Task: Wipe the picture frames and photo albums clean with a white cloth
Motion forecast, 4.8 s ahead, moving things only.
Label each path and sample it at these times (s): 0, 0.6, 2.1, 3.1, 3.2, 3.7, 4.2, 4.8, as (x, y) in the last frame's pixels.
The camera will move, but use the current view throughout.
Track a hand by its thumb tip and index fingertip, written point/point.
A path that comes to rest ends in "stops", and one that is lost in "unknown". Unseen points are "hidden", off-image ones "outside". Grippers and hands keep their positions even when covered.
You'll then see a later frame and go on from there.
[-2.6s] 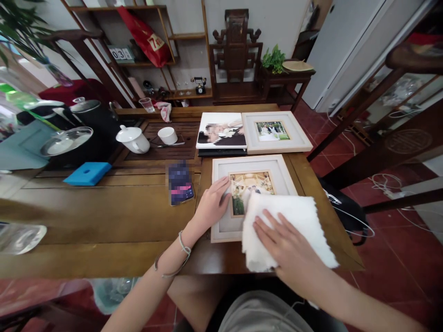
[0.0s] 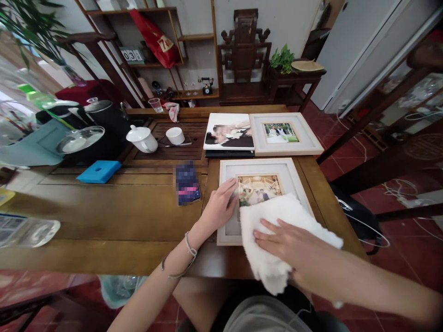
white cloth: (282, 237) (279, 179) (289, 167) (293, 181) (294, 194) (285, 189) (287, 240) (276, 167)
right hand: (290, 256)/(253, 236) (275, 196)/(257, 183) (281, 184)/(263, 165) (289, 203)/(269, 182) (296, 220)/(269, 196) (281, 205)/(259, 183) (312, 266)/(259, 234) (273, 180)/(257, 160)

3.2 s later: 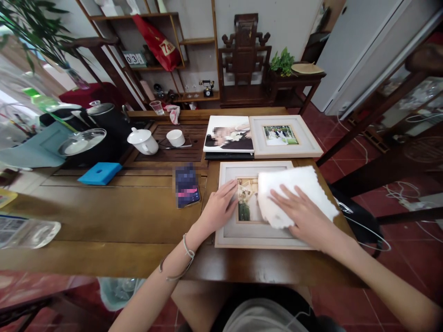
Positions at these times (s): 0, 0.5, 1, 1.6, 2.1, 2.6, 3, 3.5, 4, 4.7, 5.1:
white cloth: (293, 196) (284, 191) (286, 242) (275, 169) (283, 239) (279, 182) (287, 239) (261, 237) (324, 223) (315, 249) (298, 173)
right hand: (295, 222)/(268, 198) (280, 207)/(258, 185) (310, 270)/(258, 237) (272, 183)/(256, 163) (300, 265)/(253, 235) (272, 199)/(253, 177) (310, 261)/(259, 243) (243, 253)/(232, 227) (330, 247)/(290, 219) (333, 268)/(284, 235) (292, 184)/(277, 165)

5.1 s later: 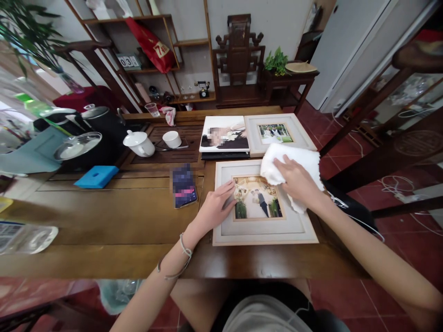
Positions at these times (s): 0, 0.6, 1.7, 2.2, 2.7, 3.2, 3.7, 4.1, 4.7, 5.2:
white cloth: (291, 170) (294, 177) (279, 169) (279, 176) (244, 165) (271, 222) (258, 230) (280, 219) (291, 233) (280, 165)
left hand: (236, 201)/(241, 188) (236, 201)/(242, 190) (235, 201)/(241, 189) (234, 200)/(238, 186) (235, 200)/(240, 188) (231, 196)/(237, 184) (228, 194)/(237, 183) (232, 196)/(237, 184) (234, 199)/(238, 184) (236, 200)/(238, 185)
right hand: (286, 181)/(271, 163) (290, 179)/(275, 176) (277, 185)/(255, 170) (283, 193)/(262, 179) (248, 179)/(229, 172) (280, 244)/(247, 219) (240, 246)/(229, 230) (276, 235)/(251, 216) (304, 257)/(258, 232) (285, 181)/(264, 167)

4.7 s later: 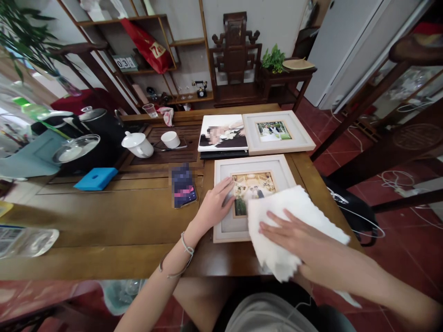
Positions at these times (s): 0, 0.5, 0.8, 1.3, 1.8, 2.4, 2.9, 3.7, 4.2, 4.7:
white cloth: (291, 230) (279, 162) (288, 215) (280, 168) (286, 233) (276, 188) (271, 184) (265, 213) (298, 207) (298, 203)
right hand: (305, 253)/(259, 230) (285, 178)/(264, 164) (296, 236)/(263, 216) (281, 185)/(260, 167) (300, 248)/(256, 231) (271, 208)/(252, 189) (271, 193)/(253, 177) (247, 221)/(241, 208) (289, 218)/(266, 207) (301, 221)/(272, 201)

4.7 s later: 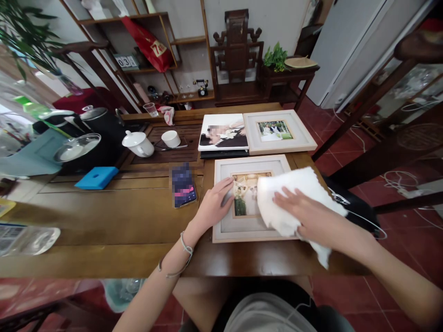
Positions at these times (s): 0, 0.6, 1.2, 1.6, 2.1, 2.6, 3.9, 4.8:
white cloth: (298, 204) (290, 156) (298, 221) (282, 163) (298, 234) (277, 176) (275, 229) (262, 245)
right hand: (301, 222)/(272, 201) (292, 173)/(271, 161) (306, 237)/(271, 212) (276, 179)/(261, 161) (301, 251)/(264, 224) (272, 190)/(254, 175) (284, 233)/(250, 232) (256, 272)/(233, 248)

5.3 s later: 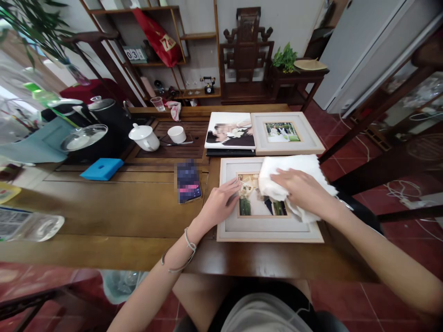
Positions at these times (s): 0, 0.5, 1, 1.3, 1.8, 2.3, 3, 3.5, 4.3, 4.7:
white cloth: (294, 182) (265, 171) (291, 212) (285, 174) (277, 235) (285, 170) (284, 180) (270, 243) (275, 218) (297, 189)
right hand: (294, 190)/(270, 183) (266, 183)/(243, 175) (305, 222)/(265, 211) (280, 187)/(263, 169) (296, 256)/(252, 235) (283, 186)/(265, 169) (282, 195)/(266, 181) (282, 271)/(254, 252) (281, 243)/(255, 228) (288, 204)/(269, 183)

